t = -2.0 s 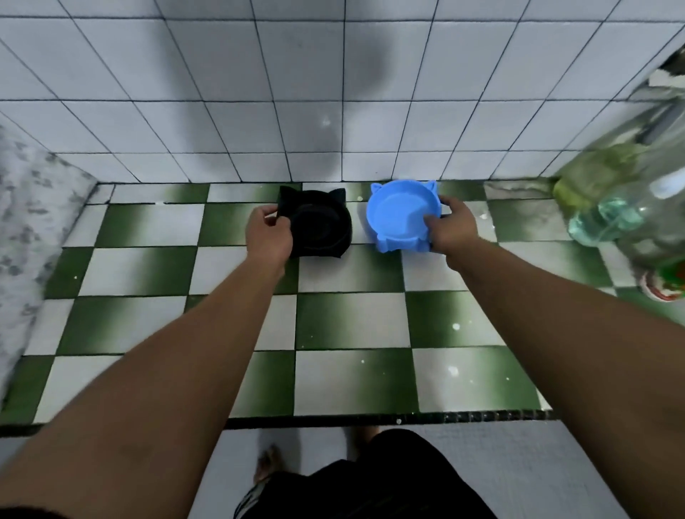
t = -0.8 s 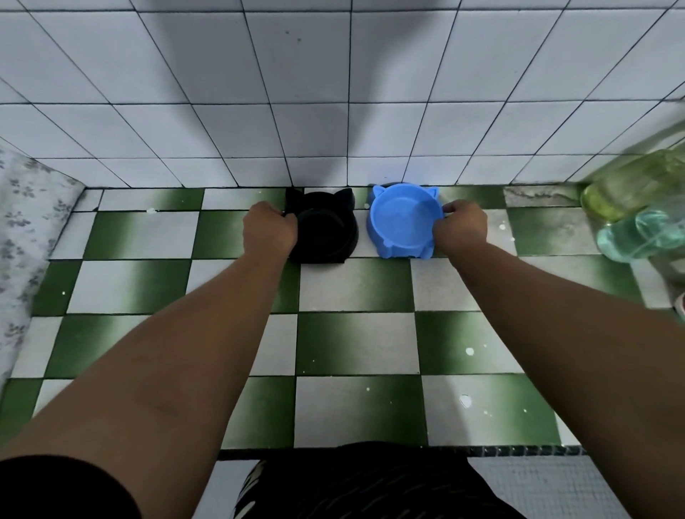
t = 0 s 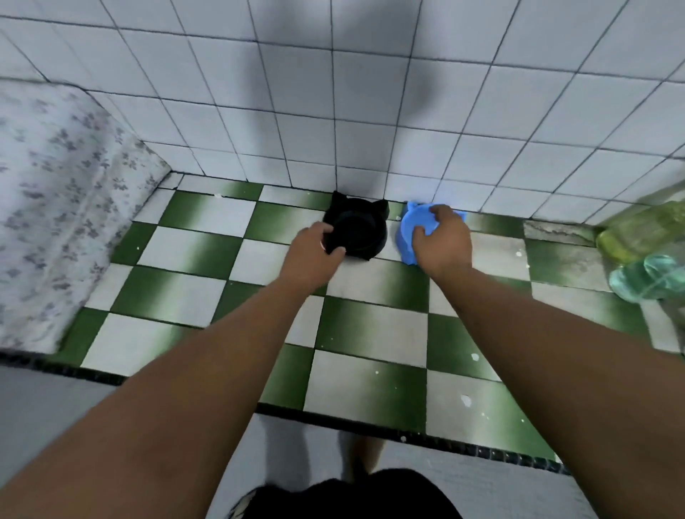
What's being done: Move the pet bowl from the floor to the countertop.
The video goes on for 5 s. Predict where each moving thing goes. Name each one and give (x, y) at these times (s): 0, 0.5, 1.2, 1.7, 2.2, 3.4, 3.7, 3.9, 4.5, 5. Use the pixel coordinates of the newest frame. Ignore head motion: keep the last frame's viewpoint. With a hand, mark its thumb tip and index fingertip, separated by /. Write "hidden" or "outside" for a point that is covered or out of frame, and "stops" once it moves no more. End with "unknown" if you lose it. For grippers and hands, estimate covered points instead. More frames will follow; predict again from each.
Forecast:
left hand: (342, 248)/(330, 229) (147, 341)/(133, 321) outside outside outside outside outside outside outside outside
right hand: (422, 227)/(430, 212) (207, 318)/(215, 288) outside outside outside outside outside outside outside outside

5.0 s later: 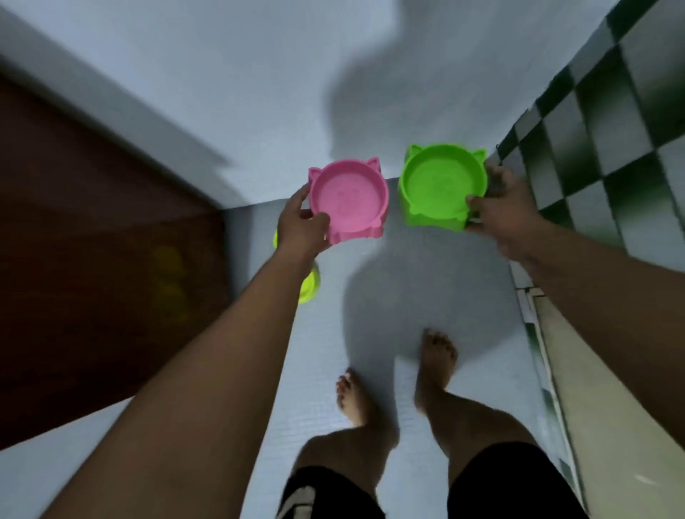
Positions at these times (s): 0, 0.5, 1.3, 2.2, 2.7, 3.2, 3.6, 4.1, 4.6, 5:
pink cat-shaped pet bowl: (349, 199) (375, 293) hidden hidden hidden hidden hidden hidden hidden hidden
green cat-shaped pet bowl: (442, 186) (601, 267) hidden hidden hidden hidden hidden hidden hidden hidden
left hand: (322, 228)/(313, 188) (314, 335)/(291, 269) unknown
right hand: (467, 204)/(479, 174) (651, 319)/outside unknown

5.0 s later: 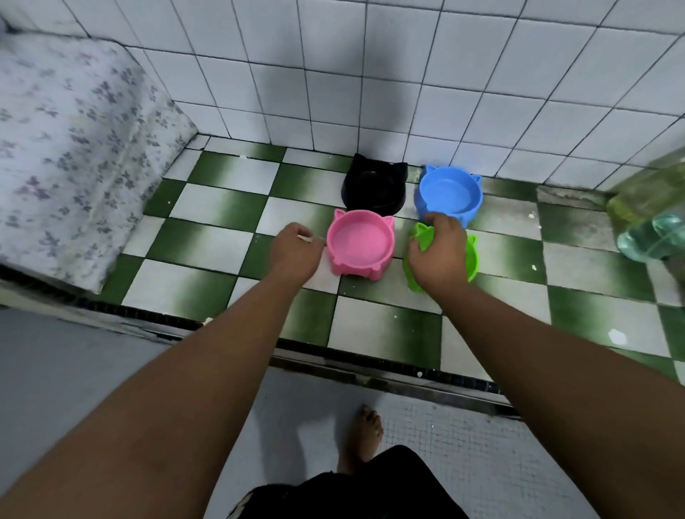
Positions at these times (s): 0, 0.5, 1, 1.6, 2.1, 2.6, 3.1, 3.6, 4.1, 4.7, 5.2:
left hand: (316, 239)/(312, 235) (109, 325)/(113, 322) outside outside outside outside outside outside outside outside outside
right hand: (415, 242)/(425, 225) (186, 315)/(182, 284) outside outside outside outside outside outside outside outside outside

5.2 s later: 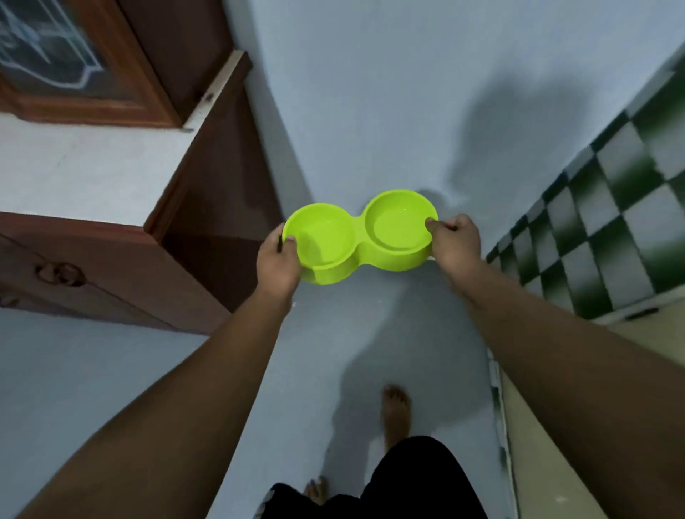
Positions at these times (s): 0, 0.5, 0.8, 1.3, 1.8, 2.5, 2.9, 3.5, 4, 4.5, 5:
lime double pet bowl: (360, 235) (474, 347) outside outside hidden hidden hidden hidden outside outside hidden
left hand: (291, 237)/(293, 228) (384, 321)/(405, 315) (510, 507)/outside outside unknown
right hand: (427, 217)/(438, 228) (602, 401)/(619, 431) outside unknown

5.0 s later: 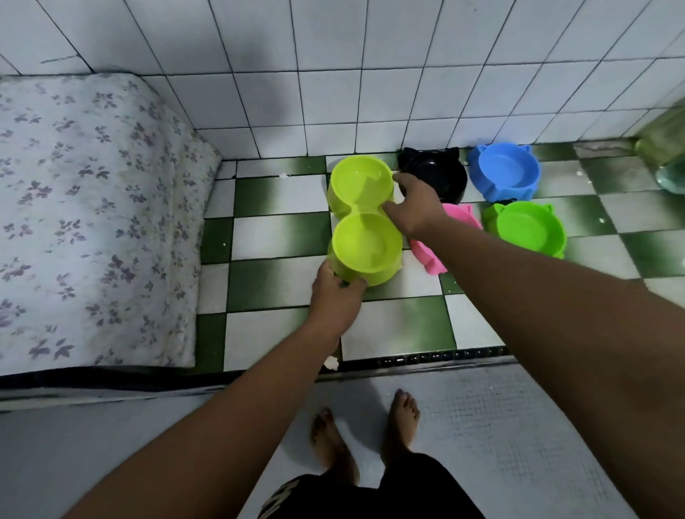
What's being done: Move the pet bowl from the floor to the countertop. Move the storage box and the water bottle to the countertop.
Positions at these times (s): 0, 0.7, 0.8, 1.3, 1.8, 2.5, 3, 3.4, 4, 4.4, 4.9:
blue storage box with handle: (322, 346) (322, 346) (322, 346) (322, 346) (322, 346) (321, 341) (326, 385) (330, 432) (325, 497) (291, 438) (255, 320)
left hand: (362, 278)/(339, 259) (366, 363)/(349, 345) (367, 393)/(352, 374) (315, 417)/(307, 404) (306, 359)/(288, 341) (311, 361)/(289, 336) (317, 423)/(290, 387) (316, 487)/(272, 439) outside outside (236, 414)/(243, 412)
right hand: (386, 203)/(398, 175) (423, 344)/(423, 316) (426, 380)/(422, 354) (362, 420)/(366, 406) (336, 363)/(355, 335) (331, 367)/(340, 332) (340, 422)/(361, 368) (355, 481)/(379, 411) outside/(406, 456) (372, 489)/(368, 359) (279, 302)/(265, 226)

